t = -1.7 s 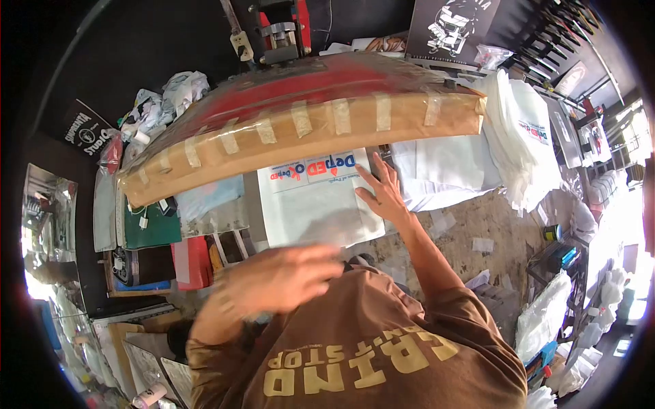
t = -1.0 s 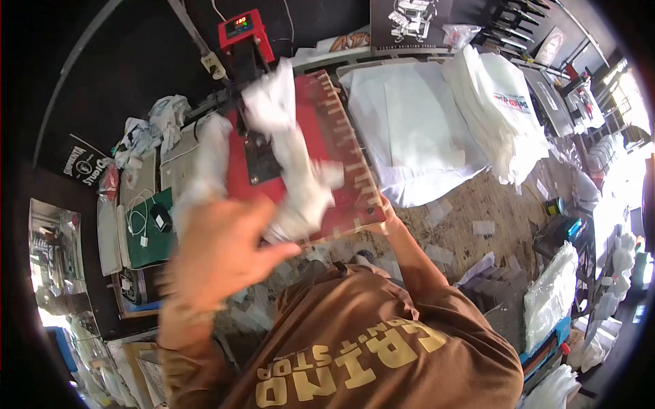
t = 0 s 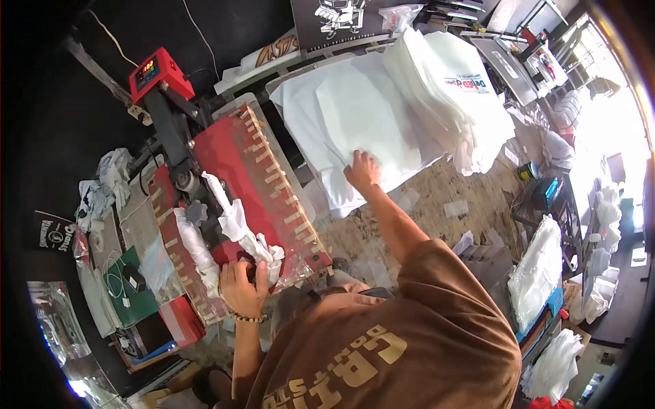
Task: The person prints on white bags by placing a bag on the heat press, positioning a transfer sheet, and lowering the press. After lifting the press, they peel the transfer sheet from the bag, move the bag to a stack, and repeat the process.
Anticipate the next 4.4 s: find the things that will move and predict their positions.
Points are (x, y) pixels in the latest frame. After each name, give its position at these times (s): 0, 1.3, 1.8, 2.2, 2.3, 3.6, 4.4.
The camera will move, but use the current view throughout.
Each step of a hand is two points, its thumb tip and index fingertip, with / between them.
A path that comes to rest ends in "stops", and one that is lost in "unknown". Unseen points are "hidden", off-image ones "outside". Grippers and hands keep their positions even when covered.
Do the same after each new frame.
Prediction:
red heat press upper platen with handle: (233, 210) (244, 212) (244, 212) (244, 212) (244, 212) (218, 214) (204, 242)
white bag: (366, 123) (425, 155) (358, 142) (348, 133) (366, 159) stops
left hand: (261, 261)/(249, 266) (389, 126)/(394, 124) (329, 140)/(327, 128) (331, 202)/(329, 182) (263, 222)/(259, 207) (187, 211)/(185, 207) (143, 282)/(151, 271)
right hand: (345, 163)/(358, 153) (447, 195)/(451, 190) (373, 211)/(366, 199) (373, 204)/(373, 186) (373, 199)/(378, 183) (218, 327)/(244, 299) (234, 338)/(234, 315)

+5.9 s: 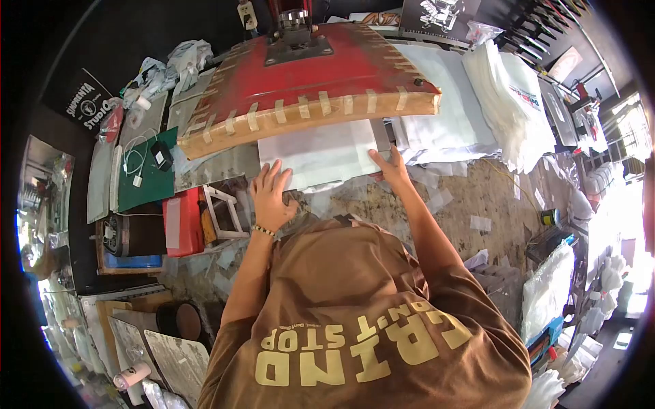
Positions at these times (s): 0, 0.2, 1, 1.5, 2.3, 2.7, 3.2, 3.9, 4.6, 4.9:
white bag: (319, 153) (318, 149) (316, 152) (316, 152) (316, 152) (316, 152) (316, 152) (315, 149) (242, 239) outside
left hand: (287, 194)/(289, 170) (287, 187)/(285, 170) (271, 136)/(267, 126) (274, 119)/(270, 119) (284, 93)/(280, 90) (278, 91)/(275, 87) (274, 91)/(271, 85) (215, 221)/(214, 222) (227, 300)/(229, 310) outside
right hand: (370, 148)/(379, 145) (371, 148)/(381, 144) (359, 138)/(387, 116) (359, 139)/(388, 117) (359, 140)/(388, 117) (359, 139)/(388, 116) (359, 139)/(388, 118) (352, 121)/(366, 108) (311, 192)/(281, 175) (367, 85)/(384, 77)

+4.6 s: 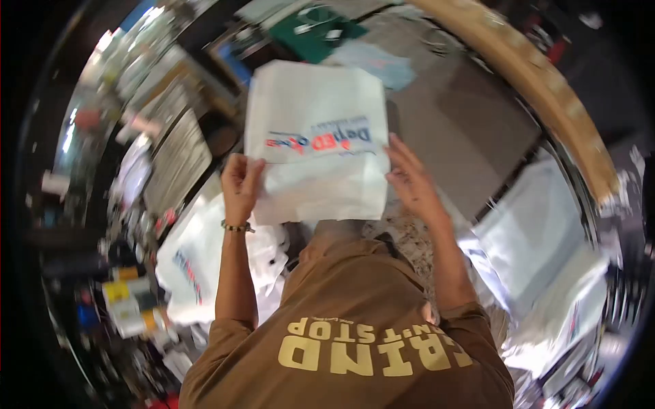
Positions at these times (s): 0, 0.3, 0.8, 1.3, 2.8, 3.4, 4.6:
white bag: (317, 143) (188, 253) (210, 257) hidden hidden hidden hidden
white bag: (527, 230) (527, 230) (527, 230) (536, 220) (451, 137) (435, 136) (448, 154)
clear logo transfer sheet: hidden hidden hidden hidden (380, 60) (353, 49) (479, 128)
left hand: (260, 160)/(253, 167) (194, 280)/(196, 288) (195, 228)/(187, 240) (442, 191)/(439, 184) (446, 109)/(440, 91) (386, 68)/(390, 55) (461, 161)/(472, 150)
right hand: (390, 176)/(388, 143) (511, 169)/(526, 180) (503, 211)/(520, 214) (485, 226)/(507, 233) (444, 213)/(444, 221) (438, 192)/(461, 190) (473, 198)/(481, 194)

